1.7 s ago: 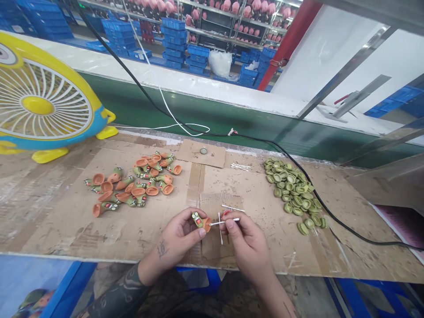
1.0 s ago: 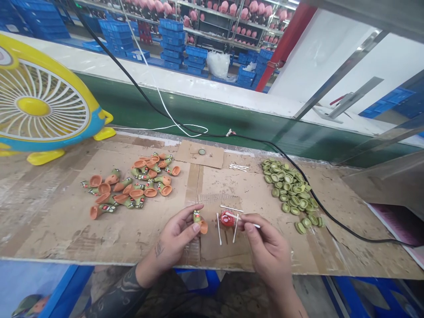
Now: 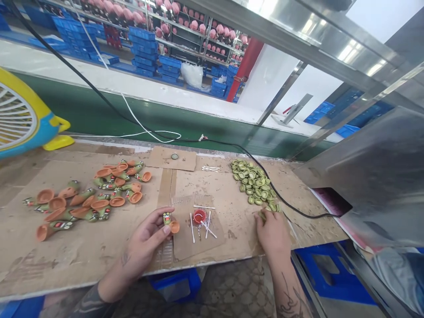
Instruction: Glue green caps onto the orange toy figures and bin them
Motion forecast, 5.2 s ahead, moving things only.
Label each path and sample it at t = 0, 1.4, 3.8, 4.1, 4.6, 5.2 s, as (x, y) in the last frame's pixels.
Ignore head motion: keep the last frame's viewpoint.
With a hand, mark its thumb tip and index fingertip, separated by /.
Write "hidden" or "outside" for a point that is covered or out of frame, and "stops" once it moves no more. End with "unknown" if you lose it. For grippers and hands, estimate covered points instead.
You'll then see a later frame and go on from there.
orange and green toy figure: (170, 223) (189, 258) hidden hidden hidden hidden
white cotton swab: (209, 230) (209, 230) (221, 224) (209, 218) (204, 216) (201, 233)
green cap: (262, 215) (198, 255) hidden hidden hidden hidden
orange and green toy figure: (101, 208) (101, 208) (101, 208) (102, 216) (103, 225) (170, 245)
left hand: (171, 222)/(173, 210) (198, 268)/(197, 251) (81, 233)/(79, 234) (110, 210)/(108, 212) (114, 223)/(109, 211) (167, 249)/(172, 241)
right hand: (259, 212)/(259, 212) (203, 260)/(200, 249) (221, 231)/(218, 227) (214, 219)/(208, 220) (208, 216)/(202, 220) (209, 230)/(202, 233)

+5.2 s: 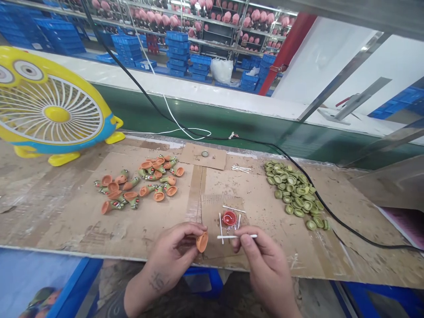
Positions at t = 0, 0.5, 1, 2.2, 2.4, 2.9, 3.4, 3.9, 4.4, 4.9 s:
white cotton swab: (237, 237) (225, 246) (241, 222) (239, 227) (240, 219) (244, 221) (226, 242) (226, 238) (237, 220) (226, 245)
orange and green toy figure: (201, 240) (204, 249) (201, 239) (203, 241) (198, 234) (196, 235) (199, 242) (201, 242) (196, 237) (200, 242)
left hand: (198, 243)/(203, 237) (201, 248)/(207, 246) (200, 244)/(203, 232) (203, 241)/(204, 230) (203, 237)/(201, 225) (203, 243)/(200, 228) (207, 250)/(205, 236) (208, 252)/(206, 237) (202, 239)/(201, 238) (205, 244)/(205, 247)
right hand: (244, 235)/(235, 236) (230, 243)/(222, 249) (243, 223)/(238, 224) (241, 229)/(234, 230) (241, 218)/(236, 221) (245, 221)/(238, 223) (232, 240)/(224, 244) (232, 236)/(224, 239) (239, 218)/(233, 220) (230, 242)/(223, 247)

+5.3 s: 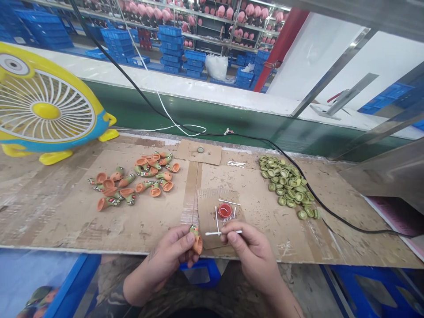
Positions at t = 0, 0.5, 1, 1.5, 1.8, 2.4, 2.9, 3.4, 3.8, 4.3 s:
white cotton swab: (223, 232) (239, 219) stops
orange and green toy figure: (196, 240) (193, 237) (191, 237) (187, 236) (191, 238) (197, 239) (210, 248) (208, 260) (201, 234) (206, 255)
green cap: (302, 215) (302, 215) (302, 215) (303, 213) (296, 216) (282, 216) (225, 250) (219, 259) (211, 236) (214, 254)
left hand: (197, 233)/(199, 246) (197, 236)/(198, 241) (193, 238)/(196, 242) (189, 234)/(192, 238) (195, 237)/(197, 241) (203, 243)/(203, 241) (221, 263)/(217, 242) (219, 272)/(215, 253) (210, 241)/(203, 233) (205, 264)/(200, 253)
right hand: (230, 231)/(222, 233) (241, 225)/(236, 219) (239, 221)/(236, 221) (289, 211)/(292, 206) (295, 218)/(289, 214) (278, 219)/(278, 214) (233, 258)/(229, 245) (227, 263)/(219, 256) (217, 244)/(209, 226) (220, 256)/(209, 247)

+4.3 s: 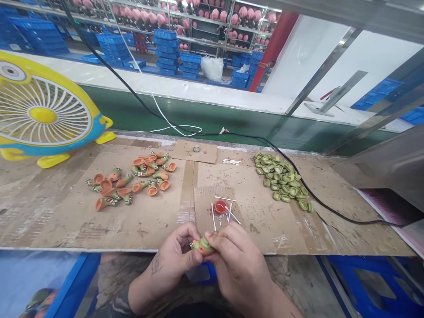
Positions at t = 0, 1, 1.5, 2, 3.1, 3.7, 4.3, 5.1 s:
white cotton swab: (233, 215) hidden hidden (238, 208) (226, 219) (217, 225) (232, 209) (219, 225)
orange and green toy figure: (201, 247) (28, 288) hidden hidden hidden hidden hidden hidden
orange and green toy figure: (105, 202) (105, 202) (105, 202) (86, 212) (197, 227) (198, 231) (196, 227) (196, 227)
left hand: (200, 255)/(197, 246) (39, 280)/(34, 285) outside (97, 211)/(85, 205) (198, 227)/(199, 224) (200, 231)/(202, 228) (195, 232)/(201, 221) (198, 231)/(200, 220)

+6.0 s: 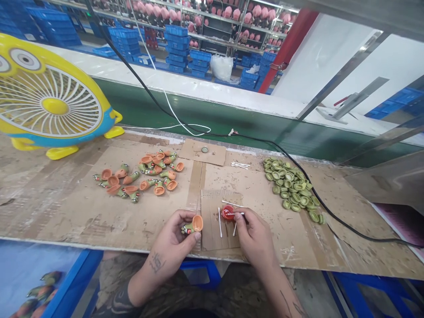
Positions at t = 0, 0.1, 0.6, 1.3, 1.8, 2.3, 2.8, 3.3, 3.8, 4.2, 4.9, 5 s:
white cotton swab: (235, 214) (235, 213) (243, 219) (225, 230) (238, 213) (241, 215) (224, 231) (244, 219) (240, 219) stops
orange and green toy figure: (193, 225) (193, 225) (198, 230) (201, 236) (195, 227) (196, 226) (201, 233) (197, 229) (198, 230) (195, 230) (200, 232) (204, 234)
left hand: (201, 231)/(196, 216) (202, 232)/(197, 218) (204, 240)/(204, 223) (209, 247)/(209, 228) (200, 231)/(198, 220) (202, 230)/(200, 226) (208, 236)/(205, 237) (200, 227)/(201, 229) (201, 228)/(202, 231) (198, 230)/(199, 234) (205, 233)/(204, 236) (209, 238)/(208, 235)
right hand: (237, 213)/(231, 214) (237, 213)/(230, 214) (245, 221)/(238, 220) (229, 228)/(222, 231) (240, 212)/(234, 214) (243, 215)/(236, 214) (228, 227)/(221, 231) (246, 222)/(242, 219) (241, 223)/(239, 223) (283, 203)/(282, 200) (280, 225)/(282, 227) (275, 225)/(277, 223)

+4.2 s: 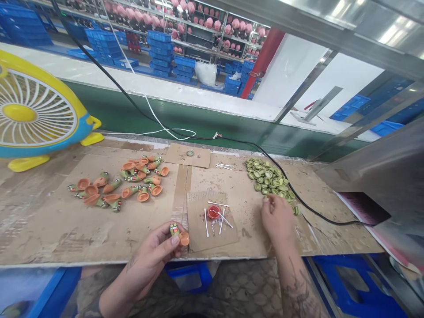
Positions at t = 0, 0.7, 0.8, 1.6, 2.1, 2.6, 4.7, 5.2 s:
white cotton swab: (225, 220) (225, 220) (225, 220) (225, 220) (225, 220) (225, 220) (242, 215) (243, 221)
orange and green toy figure: (180, 234) (184, 235) (189, 237) (194, 258) (193, 262) (193, 247) hidden hidden
green cap: hidden (263, 216) (259, 219) (207, 252) (206, 256) (204, 243) hidden hidden
left hand: (182, 233)/(184, 238) (189, 236)/(189, 239) (194, 240)/(193, 238) (205, 273)/(200, 254) (206, 271)/(202, 255) (206, 260)/(197, 244) unknown
right hand: (264, 201)/(263, 197) (263, 221)/(265, 223) (257, 222)/(259, 219) (205, 265)/(208, 248) (205, 263)/(205, 252) (205, 252)/(200, 240) (242, 224)/(238, 217) (242, 226)/(239, 224)

